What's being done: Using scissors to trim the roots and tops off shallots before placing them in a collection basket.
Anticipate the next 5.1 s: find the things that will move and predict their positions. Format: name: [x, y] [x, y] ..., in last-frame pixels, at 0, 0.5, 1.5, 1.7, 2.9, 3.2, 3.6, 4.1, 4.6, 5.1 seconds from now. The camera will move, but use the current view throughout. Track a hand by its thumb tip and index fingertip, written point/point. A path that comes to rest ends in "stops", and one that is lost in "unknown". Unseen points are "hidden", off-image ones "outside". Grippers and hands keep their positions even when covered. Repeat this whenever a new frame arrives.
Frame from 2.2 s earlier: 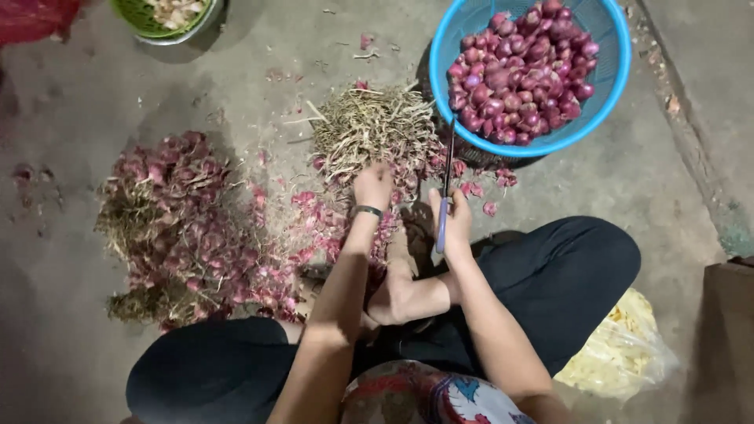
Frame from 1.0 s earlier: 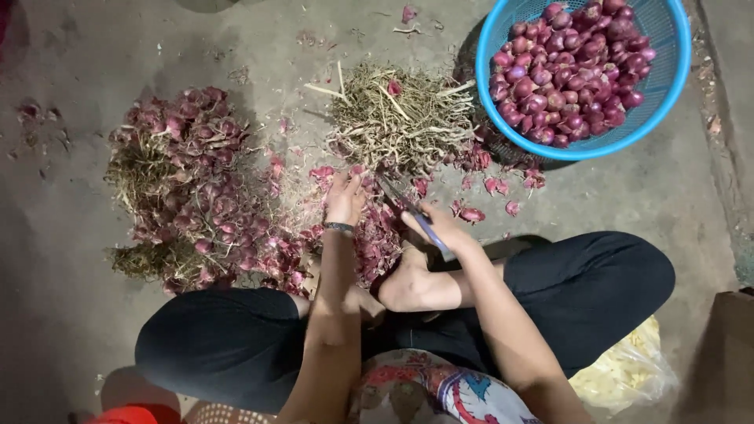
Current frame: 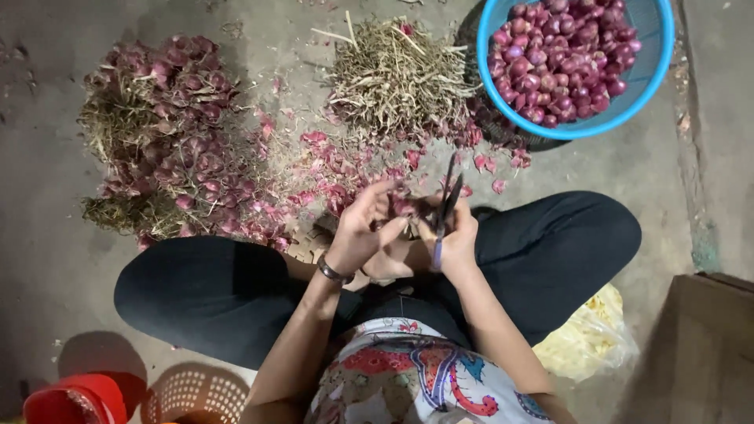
purple-handled scissors: [443, 214] [454, 214] hidden hidden [418, 162] [419, 169] [413, 157] [446, 82] [454, 149] [429, 186]
bunch of shallots with dry stalks: [398, 80] [398, 80] [398, 80] [398, 80] [398, 80] [398, 80] [398, 80] [397, 59] [405, 52] [424, 44]
small red shallot: hidden hidden hidden hidden [363, 139] [377, 149] [362, 109] hidden hidden hidden
left hand: [406, 220]/[395, 178] [411, 229]/[405, 192] [147, 337]/[142, 343] [180, 313]/[158, 311] [364, 143]/[361, 132] [377, 148]/[371, 149] [363, 111]/[367, 97] [358, 90]/[374, 70] [408, 153]/[399, 135] [389, 158]/[387, 153]
right hand: [412, 221]/[433, 203] [413, 228]/[436, 206] [403, 255]/[402, 255] [360, 232]/[325, 255] [412, 178]/[424, 148] [414, 185]/[422, 160] [414, 167]/[421, 150] [439, 91]/[450, 80] [442, 146]/[451, 134] [424, 191]/[430, 196]

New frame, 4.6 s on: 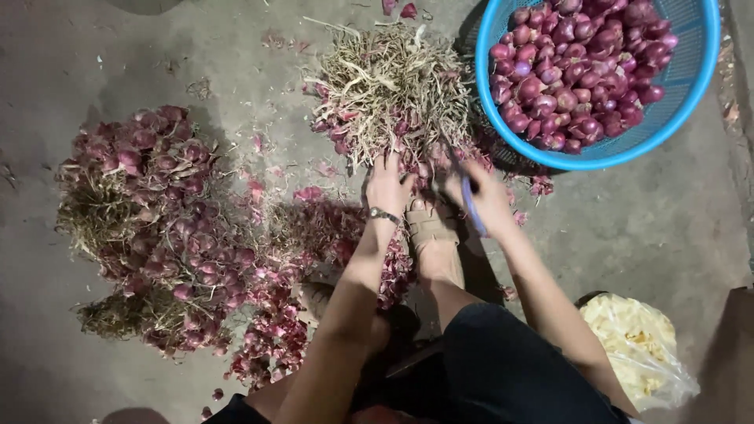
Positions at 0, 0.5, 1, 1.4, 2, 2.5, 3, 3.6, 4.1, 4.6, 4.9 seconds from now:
purple-handled scissors: [462, 183] [438, 222] [442, 226] [433, 238] [441, 233] [461, 229] [465, 224] [465, 237] [455, 245] [457, 243] [457, 226]
bunch of shallots with dry stalks: [392, 97] [401, 115] stops
small red shallot: hidden [386, 191] [384, 198] [394, 218] [404, 210] [427, 229] [435, 243] [434, 235] [416, 228] [421, 232] [434, 242]
left hand: [411, 178]/[399, 159] [390, 192]/[388, 184] [387, 197]/[384, 190] [391, 214]/[388, 211] [398, 216]/[396, 205] [430, 237]/[423, 217] [430, 247]/[433, 229] [428, 246]/[433, 223] [414, 241]/[406, 225] [422, 242]/[414, 222] [437, 253]/[440, 235]
right hand: [447, 183]/[456, 164] [433, 231]/[439, 230] [441, 244]/[447, 224] [430, 258]/[441, 226] [437, 253]/[444, 231] [436, 239]/[452, 210] [445, 243]/[450, 218] [438, 247]/[455, 219] [453, 270]/[459, 235] [450, 260]/[456, 239] [440, 251]/[448, 223]

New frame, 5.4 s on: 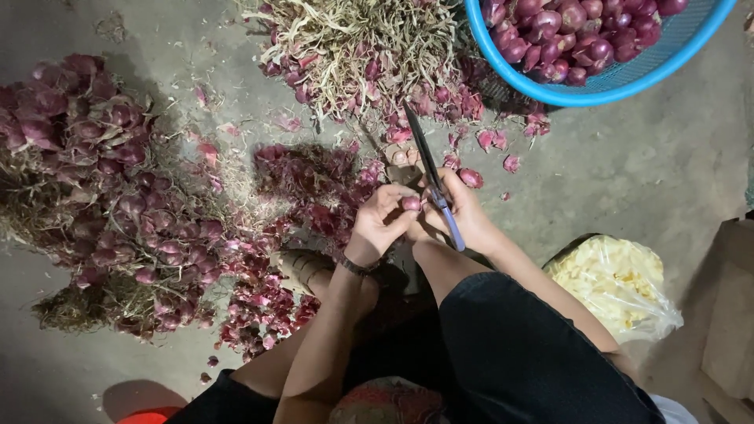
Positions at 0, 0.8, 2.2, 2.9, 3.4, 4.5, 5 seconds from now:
purple-handled scissors: [434, 184] [479, 165] [411, 182] [420, 185] [434, 167] [476, 149] [450, 171]
small red shallot: [410, 204] [455, 164] hidden hidden hidden hidden hidden
small red shallot: hidden hidden [353, 148] [377, 170] [398, 182] [462, 150] hidden
left hand: [413, 213]/[410, 192] [382, 167]/[382, 159] [341, 148]/[345, 138] [372, 175]/[369, 161] [399, 194]/[396, 170] [436, 162]/[442, 137] [418, 110]/[396, 102]
right hand: [424, 209]/[422, 182] [454, 164]/[473, 143] [415, 203]/[414, 170] [406, 201]/[417, 180] [399, 190]/[416, 154] [457, 164]/[470, 146] [443, 185]/[450, 169]

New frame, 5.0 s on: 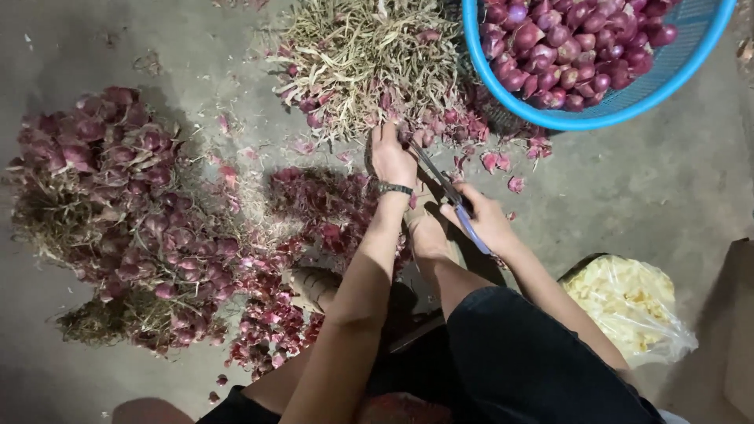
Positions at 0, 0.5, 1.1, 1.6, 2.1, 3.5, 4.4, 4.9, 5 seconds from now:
purple-handled scissors: [451, 196] [438, 195] [431, 202] [423, 204] [416, 179] [427, 202] [423, 216] [436, 214] [429, 218]
small red shallot: hidden [372, 166] [378, 168] [376, 177] [386, 206] [402, 213] [379, 202] stops
left hand: [420, 137]/[399, 130] [380, 174]/[375, 165] [385, 175]/[383, 173] [383, 184]/[380, 180] [386, 217]/[386, 200] [394, 224]/[399, 198] [388, 213]/[376, 194] [370, 204]/[375, 190] [371, 207]/[377, 196]
right hand: [444, 209]/[452, 194] [437, 212]/[445, 200] [434, 222]/[436, 203] [430, 224]/[430, 205] [399, 207]/[405, 181] [403, 224]/[417, 187] [421, 242]/[427, 202] [430, 240]/[436, 205] [430, 242]/[435, 203]

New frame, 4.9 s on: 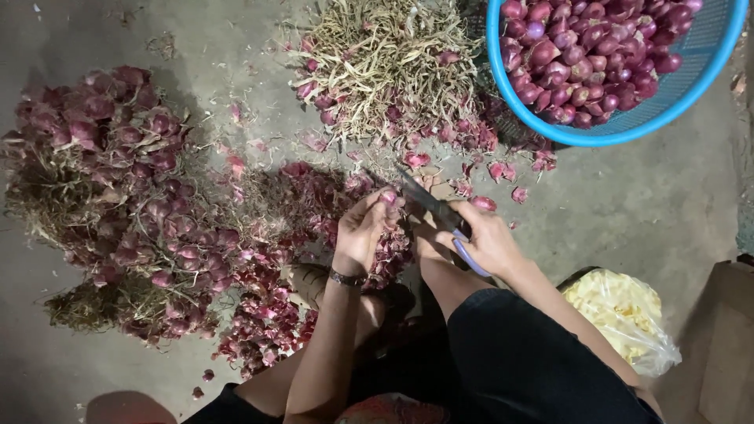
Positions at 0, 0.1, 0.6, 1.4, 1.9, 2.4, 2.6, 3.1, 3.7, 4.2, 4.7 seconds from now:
purple-handled scissors: [445, 217] [438, 220] [445, 202] [441, 205] [443, 196] [444, 204] [444, 201] [430, 218] [505, 194] [472, 203] [435, 199]
small red shallot: [389, 197] [388, 198] [417, 220] [413, 221] [417, 224] [419, 221] [418, 225] [421, 231] [484, 189] hidden hidden
left hand: [382, 202]/[387, 189] [381, 205]/[386, 195] [405, 213]/[411, 208] [419, 232]/[416, 211] [409, 228]/[416, 215] [422, 233]/[419, 216] [424, 235]/[421, 218] [425, 237]/[424, 225] [421, 187]/[418, 181] [403, 158]/[399, 156] [396, 178]/[387, 166]
right hand: [438, 242]/[445, 208] [438, 244]/[444, 206] [415, 229]/[434, 186] [422, 226]/[432, 197] [428, 227]/[434, 199] [424, 230]/[432, 200] [424, 230]/[433, 202] [429, 230]/[429, 207] [490, 183]/[506, 166] [463, 213]/[472, 191] [437, 213]/[438, 197]

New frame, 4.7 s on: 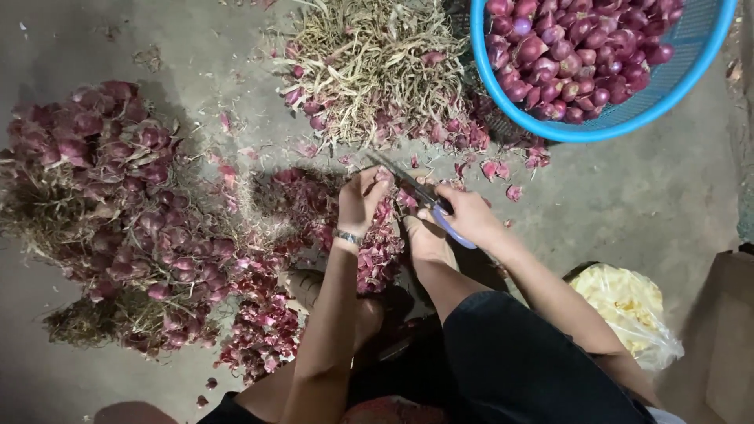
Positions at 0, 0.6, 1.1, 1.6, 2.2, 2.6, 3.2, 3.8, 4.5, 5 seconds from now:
purple-handled scissors: [429, 200] [442, 200] [451, 191] [450, 214] [440, 229] [455, 196] [454, 197] [457, 195] [454, 198] [459, 194]
small red shallot: [383, 175] [415, 210] [416, 217] [392, 202] [390, 206] [417, 214] [421, 220] [427, 219] [431, 224] [427, 219]
left hand: [389, 181]/[380, 169] [409, 218]/[411, 199] [415, 221]/[419, 204] [392, 210]/[387, 185] [389, 214]/[384, 196] [422, 225]/[415, 208] [416, 228]/[413, 213] [408, 217]/[410, 218] [419, 227]/[426, 216] [415, 224]/[413, 216]
right hand: [432, 214]/[432, 199] [415, 216]/[420, 199] [424, 211]/[437, 185] [440, 236]/[449, 203] [433, 249]/[440, 227] [426, 220]/[438, 190] [433, 223]/[441, 194] [437, 228]/[441, 195] [439, 218]/[435, 199] [440, 221]/[437, 197]

